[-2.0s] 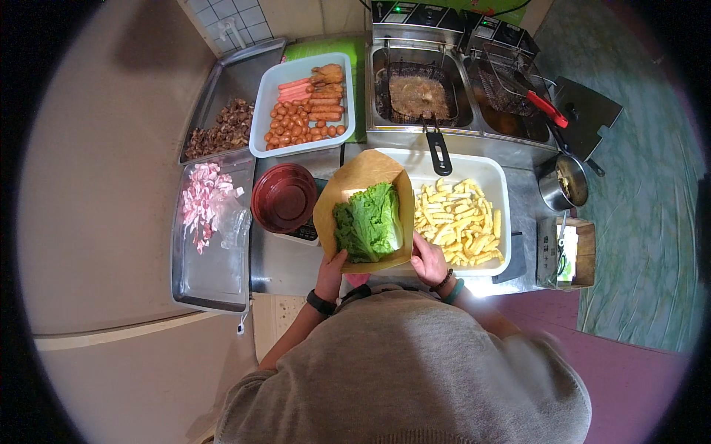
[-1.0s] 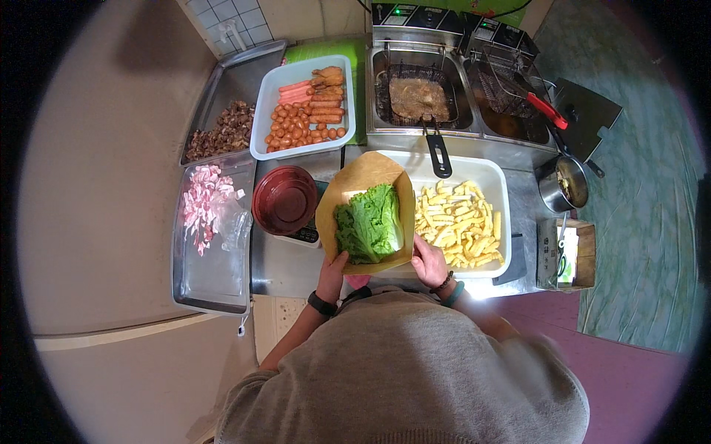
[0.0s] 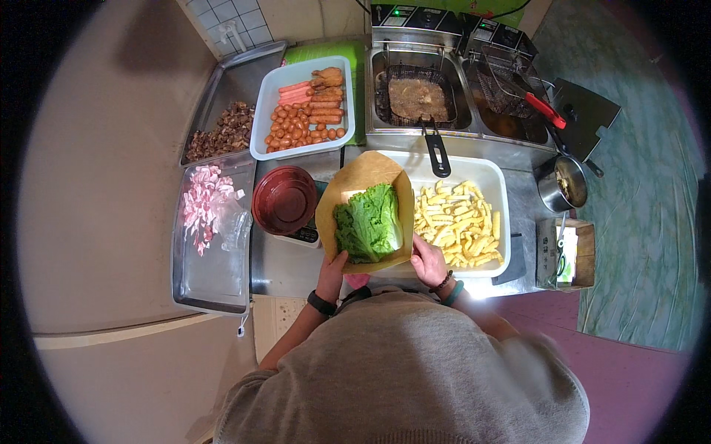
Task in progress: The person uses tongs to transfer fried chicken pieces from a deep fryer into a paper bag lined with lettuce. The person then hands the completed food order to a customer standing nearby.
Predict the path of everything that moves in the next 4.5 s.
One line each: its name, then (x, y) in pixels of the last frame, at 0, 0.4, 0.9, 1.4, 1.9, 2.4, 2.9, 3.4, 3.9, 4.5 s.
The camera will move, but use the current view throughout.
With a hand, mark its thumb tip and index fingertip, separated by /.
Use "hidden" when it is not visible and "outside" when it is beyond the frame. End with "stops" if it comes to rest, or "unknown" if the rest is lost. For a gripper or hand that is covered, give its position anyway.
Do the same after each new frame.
brown paper food box lined with lettuce: (366, 214) (365, 214) (366, 214) (366, 214) (365, 212) (364, 210) (368, 194) (369, 189) (374, 180) (375, 181)
wire fryer basket with black handle: (418, 97) (418, 97) (418, 97) (418, 97) (418, 97) (414, 96) (412, 79) (414, 72) (417, 84) (411, 74)
left hand: (345, 252)/(346, 240) (345, 252)/(346, 240) (345, 250)/(346, 239) (345, 251)/(346, 239) (345, 250)/(347, 239) (346, 250)/(347, 237) (348, 233)/(349, 221) (348, 226)/(346, 214) (351, 218)/(351, 207) (352, 215)/(350, 201)
right hand: (410, 255)/(412, 228) (410, 255)/(412, 227) (410, 255)/(412, 227) (410, 255)/(412, 228) (411, 252)/(410, 228) (440, 145)/(425, 146) (445, 142)/(434, 142) (445, 155)/(433, 150) (447, 160)/(436, 157) (449, 161)/(437, 155)

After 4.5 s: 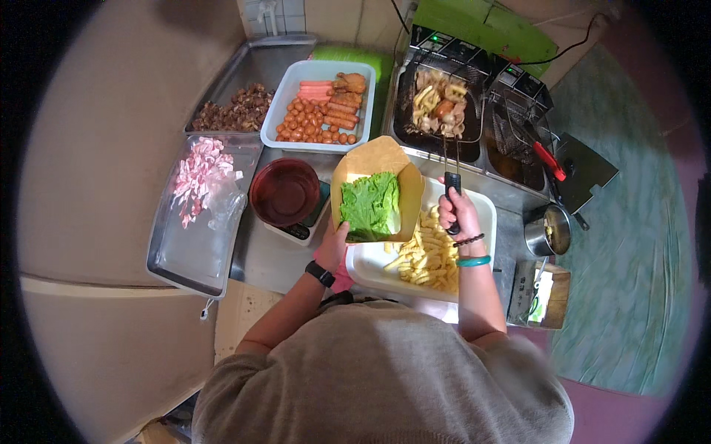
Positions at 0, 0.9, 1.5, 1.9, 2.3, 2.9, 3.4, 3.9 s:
wire fryer basket with black handle: (439, 100) (433, 112) (435, 113) (443, 94) (439, 108) (440, 108) (433, 113) (440, 102)
right hand: (452, 189)/(442, 181) (439, 198)/(432, 190) (438, 198)/(431, 191) (456, 186)/(446, 177) (459, 181)/(447, 176) (449, 186)/(438, 180) (458, 181)/(446, 177) (458, 193)/(445, 186)

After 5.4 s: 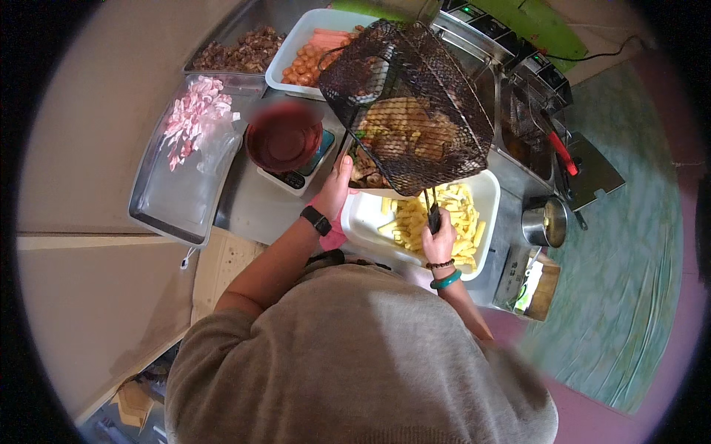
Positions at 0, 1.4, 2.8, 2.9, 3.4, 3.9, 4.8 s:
brown paper food box lined with lettuce: (391, 147) (389, 159) stops
wire fryer basket with black handle: (407, 105) (465, 60) (466, 70) stops
metal tongs with red handle: (554, 139) (554, 139) (555, 113) (541, 100) (515, 95) (528, 104) (494, 158)
left hand: (344, 158)/(345, 152) (335, 170)/(348, 165) (334, 177)/(339, 175) (332, 178)/(338, 176) (336, 175)/(338, 171) (338, 173)/(347, 167) (336, 174)/(348, 167)
right hand: (430, 223)/(435, 211) (486, 107)/(471, 95) (566, 145)/(570, 143) (560, 142)/(563, 138) (535, 113)/(540, 117) (554, 130)/(552, 126) (557, 213)/(558, 187)

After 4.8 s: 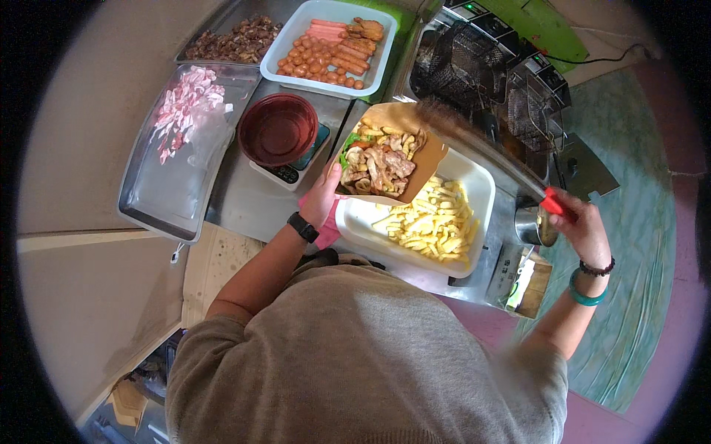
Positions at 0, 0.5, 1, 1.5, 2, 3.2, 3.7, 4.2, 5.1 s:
brown paper food box lined with lettuce: (388, 155) (368, 165) (198, 407) outside outside outside stops
metal tongs with red handle: (498, 159) (559, 131) hidden hidden hidden hidden hidden hidden hidden
left hand: (333, 166)/(346, 159) (305, 183)/(323, 174) (218, 285)/(224, 255) (185, 417)/(177, 401) outside outside (309, 435)/(325, 441) (307, 434)/outside unknown
right hand: (555, 216)/(558, 190) (567, 144)/(569, 153) (514, 79)/(515, 61) (234, 249)/(230, 229) (172, 324)/(172, 318) (204, 424)/(203, 433) (198, 421)/(196, 430) stops

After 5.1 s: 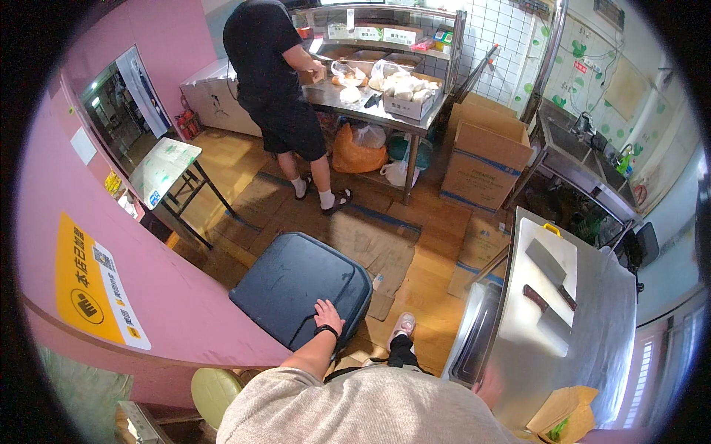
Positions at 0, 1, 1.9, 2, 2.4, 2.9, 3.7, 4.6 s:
right hand: (478, 387)/(490, 370) (479, 386)/(491, 368) (479, 386)/(490, 368) (479, 385)/(490, 369) (480, 385)/(492, 368) (483, 377)/(494, 359) (341, 418)/(333, 406) outside

